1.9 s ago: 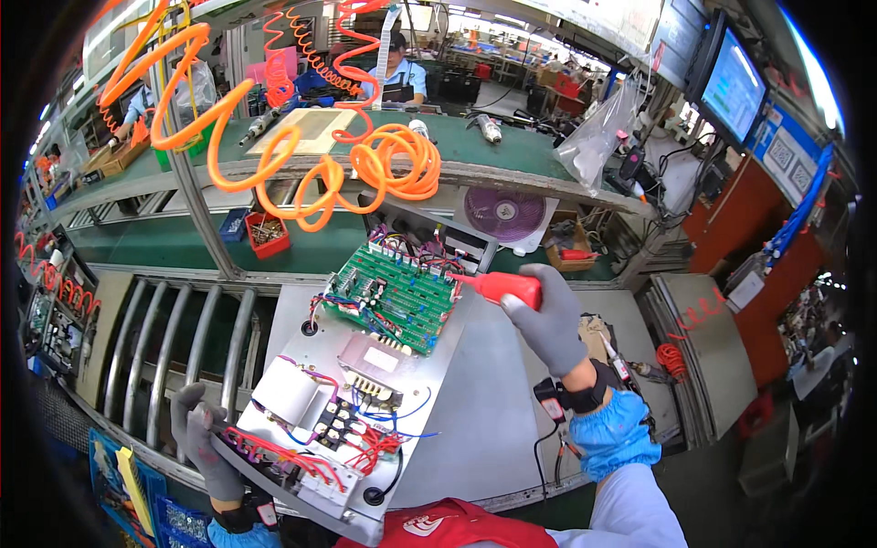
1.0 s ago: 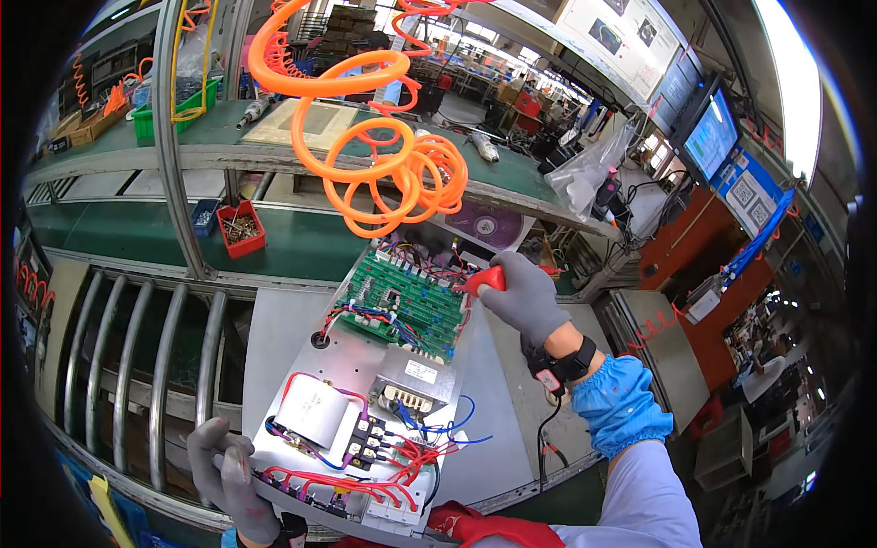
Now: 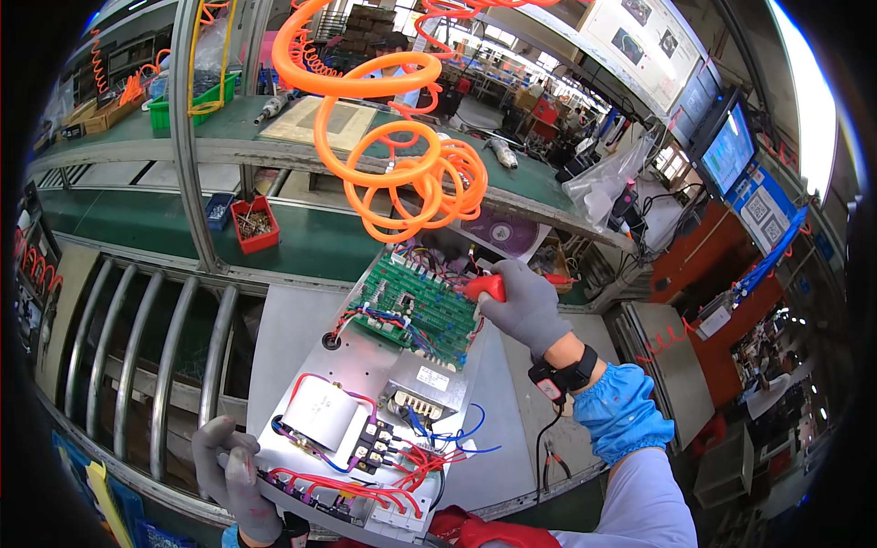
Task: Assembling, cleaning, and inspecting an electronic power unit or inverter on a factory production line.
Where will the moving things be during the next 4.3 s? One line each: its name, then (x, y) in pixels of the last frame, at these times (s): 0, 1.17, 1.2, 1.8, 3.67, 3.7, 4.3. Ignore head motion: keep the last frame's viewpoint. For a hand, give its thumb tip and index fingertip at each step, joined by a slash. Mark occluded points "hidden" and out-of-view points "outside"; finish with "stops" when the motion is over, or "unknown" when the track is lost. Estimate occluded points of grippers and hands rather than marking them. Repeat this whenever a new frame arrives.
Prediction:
metal power unit chassis with green circuit board: (382, 386) (374, 382) (375, 382) (374, 380) (364, 380) stops
red squeeze bottle with nozzle: (486, 288) (464, 287) (464, 287) (455, 284) (430, 273) (429, 273) (419, 268)
right hand: (487, 297)/(497, 271) (466, 297)/(473, 272) (466, 297)/(473, 272) (458, 297)/(467, 272) (434, 286)/(439, 259) (434, 286)/(439, 259) (422, 282)/(430, 254)

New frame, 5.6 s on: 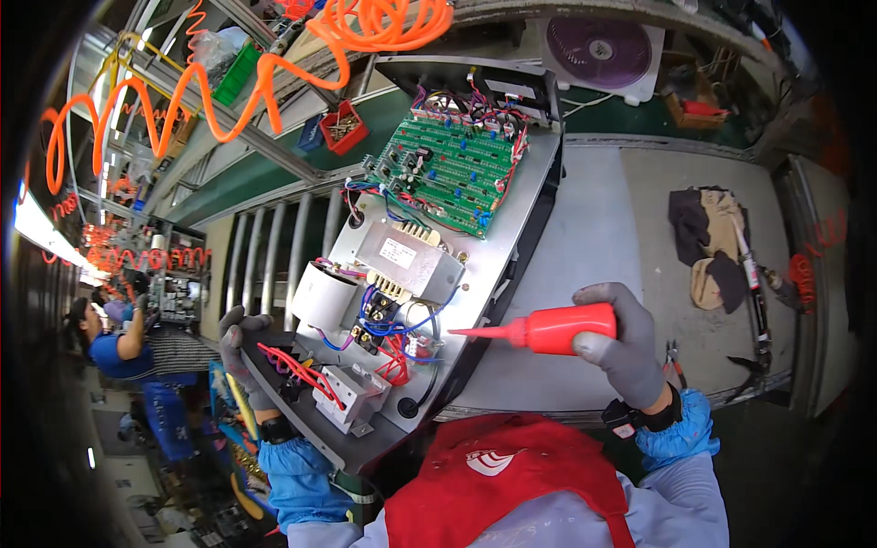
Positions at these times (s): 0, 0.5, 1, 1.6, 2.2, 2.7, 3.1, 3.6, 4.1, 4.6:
metal power unit chassis with green circuit board: (411, 260) (407, 259) (406, 259) (414, 252) (410, 259) (415, 245) (388, 268) (383, 341) (403, 331) (400, 323)
red squeeze bottle with nozzle: (555, 330) (580, 271) (533, 201) (528, 181) (521, 184) (516, 193) (373, 224) (470, 185) outside (311, 382)
left hand: (231, 329)/(236, 308) (228, 339)/(235, 316) (227, 340)/(236, 316) (228, 334)/(237, 309) (225, 340)/(236, 313) (228, 341)/(241, 317) (238, 328)/(252, 311) (436, 528)/(440, 496) (348, 348)/(345, 329) (356, 320)/(358, 324)
right hand: (579, 338)/(584, 297) (601, 285)/(600, 247) (544, 221)/(551, 179) (538, 201)/(540, 163) (530, 204)/(530, 166) (536, 233)/(556, 170) (390, 253)/(408, 204) (505, 205)/(502, 141) unknown

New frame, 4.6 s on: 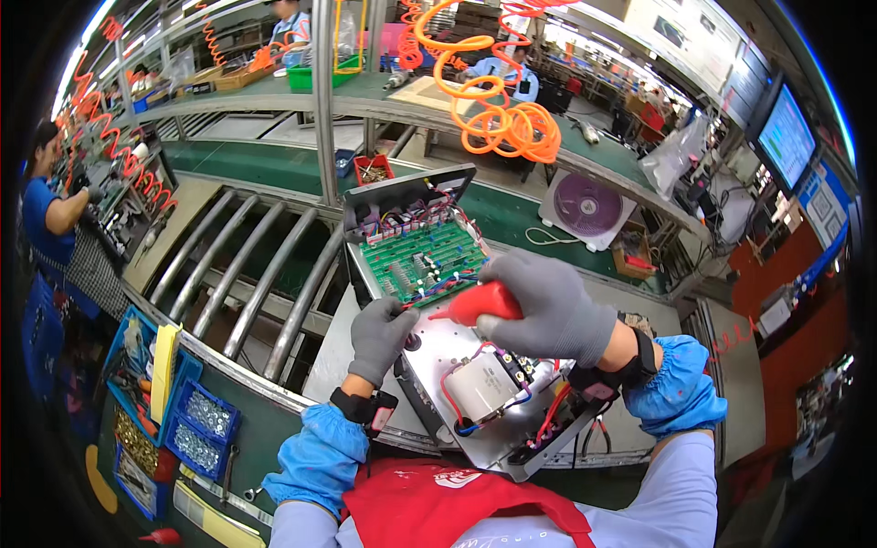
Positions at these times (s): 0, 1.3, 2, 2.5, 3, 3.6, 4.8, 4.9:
red squeeze bottle with nozzle: (482, 304) (459, 303) (467, 313) (457, 328) (429, 325) (427, 327) (630, 292) (619, 360)
left hand: (415, 311)/(405, 319) (418, 317)/(410, 318) (425, 339)/(420, 321) (422, 336)/(418, 320) (428, 342)/(425, 324) (426, 344)/(424, 328) (335, 257)/(322, 223) (337, 227)/(332, 188)
right hand: (487, 320)/(489, 280) (472, 324)/(460, 288) (479, 332)/(472, 292) (471, 345)/(463, 310) (447, 344)/(435, 313) (442, 345)/(431, 319) (665, 311)/(666, 274) (651, 387)/(661, 346)

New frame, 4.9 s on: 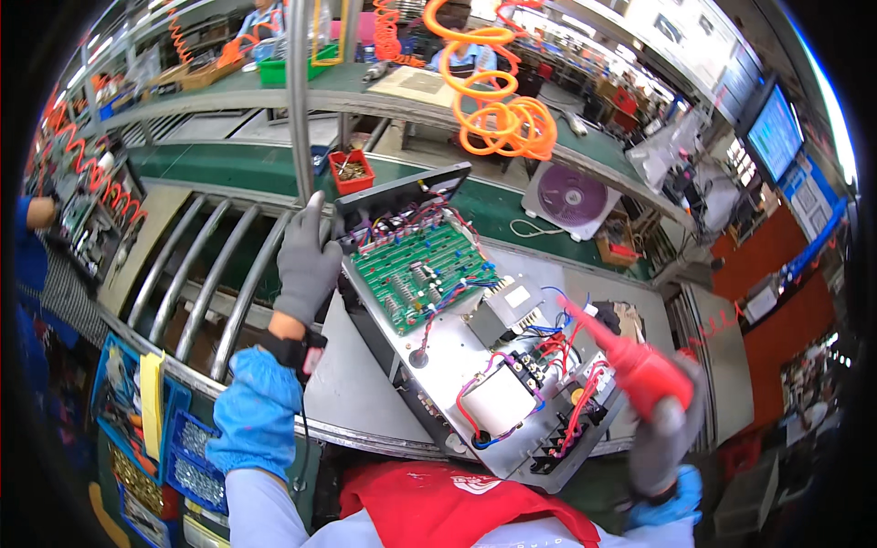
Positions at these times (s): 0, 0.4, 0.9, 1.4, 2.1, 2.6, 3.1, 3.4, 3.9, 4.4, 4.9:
metal power unit chassis with green circuit board: (473, 326) (474, 323) (475, 323) (471, 363) stops
red squeeze bottle with nozzle: (641, 371) (559, 444) (617, 395) (560, 461) (509, 462) (505, 449) (506, 448) (511, 448) (514, 452) (512, 444) (506, 439)
left hand: (325, 238)/(318, 196) (336, 216)/(338, 197) (346, 223)/(346, 208) (350, 266)/(342, 233) (418, 410)/(411, 401) (415, 412)/(411, 403) (416, 413)/(412, 405) (416, 414)/(413, 406) (453, 411)/(458, 392) (467, 381)/(475, 385) (440, 394)/(449, 393)
right hand: (675, 398)/(677, 354) (545, 485)/(609, 453) (609, 422)/(649, 412) (554, 490)/(599, 464) (510, 480)/(524, 469) (505, 460)/(516, 451) (506, 460)/(517, 450) (509, 460)/(521, 448) (511, 463)/(527, 452) (506, 461)/(529, 449) (503, 453)/(523, 440)

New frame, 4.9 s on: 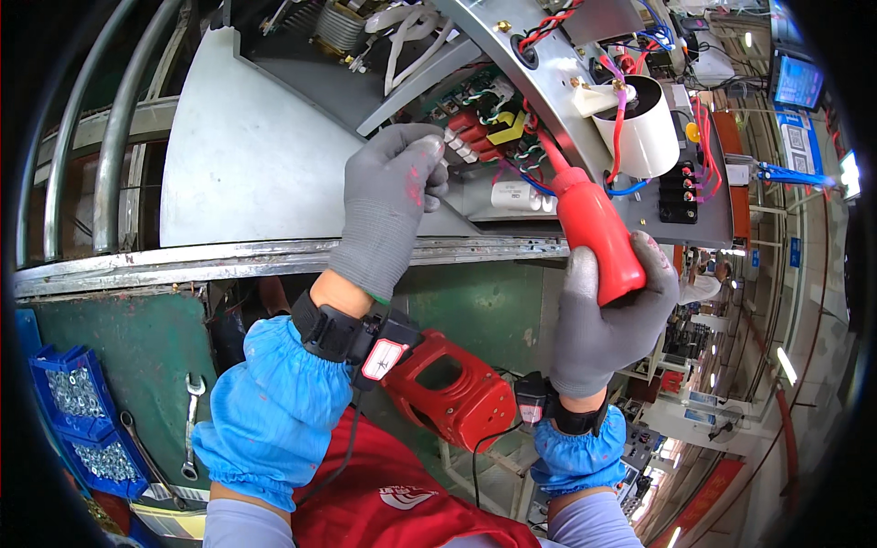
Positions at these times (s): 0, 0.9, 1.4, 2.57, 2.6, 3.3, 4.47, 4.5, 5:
red squeeze bottle with nozzle: (593, 230) (591, 232) (598, 238) (567, 205) (568, 205) (610, 261) (301, 80) (294, 73) (281, 10)
left hand: (435, 137)/(441, 139) (477, 152)/(503, 106) (477, 155)/(487, 108) (409, 200)/(410, 168) (407, 201)/(407, 169) (376, 212)/(374, 194) (313, 112)/(353, 124) (306, 108)/(347, 120) (275, 21)/(314, 29)
right hand: (582, 256)/(636, 235) (581, 257)/(635, 240) (584, 261)/(640, 244) (565, 230)/(622, 206) (567, 232)/(621, 206) (586, 302)/(634, 270) (342, 152)/(365, 107) (338, 150)/(361, 104) (304, 65)/(326, 11)

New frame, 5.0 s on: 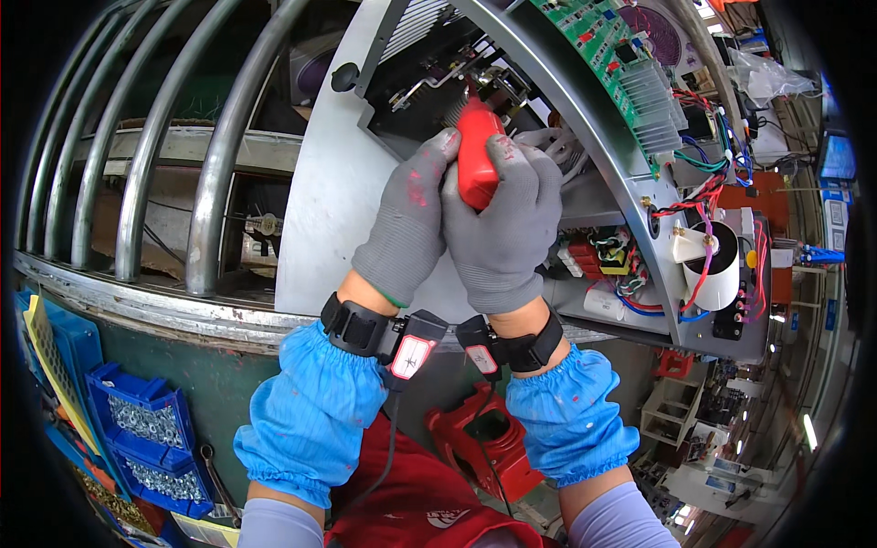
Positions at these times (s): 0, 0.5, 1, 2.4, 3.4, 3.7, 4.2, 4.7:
red squeeze bottle with nozzle: (477, 151) (432, 177) (416, 163) (653, 278) (655, 269) stops
red and black handled cutting pliers: hidden hidden hidden (612, 293) (592, 363) (523, 353) (499, 281) (495, 311)
left hand: (440, 129)/(469, 140) (430, 200)/(425, 172) (387, 158)/(414, 157) (452, 272)/(445, 268) (469, 259)/(466, 259) (473, 258)/(472, 261) (473, 256)/(472, 260) (436, 285)/(426, 290)
right hand: (457, 176)/(496, 138) (426, 199)/(451, 166) (409, 187)/(428, 149) (653, 288)/(646, 283) (595, 387)/(586, 370) (532, 397)/(515, 360) (513, 323)/(501, 284) (516, 342)/(502, 313)

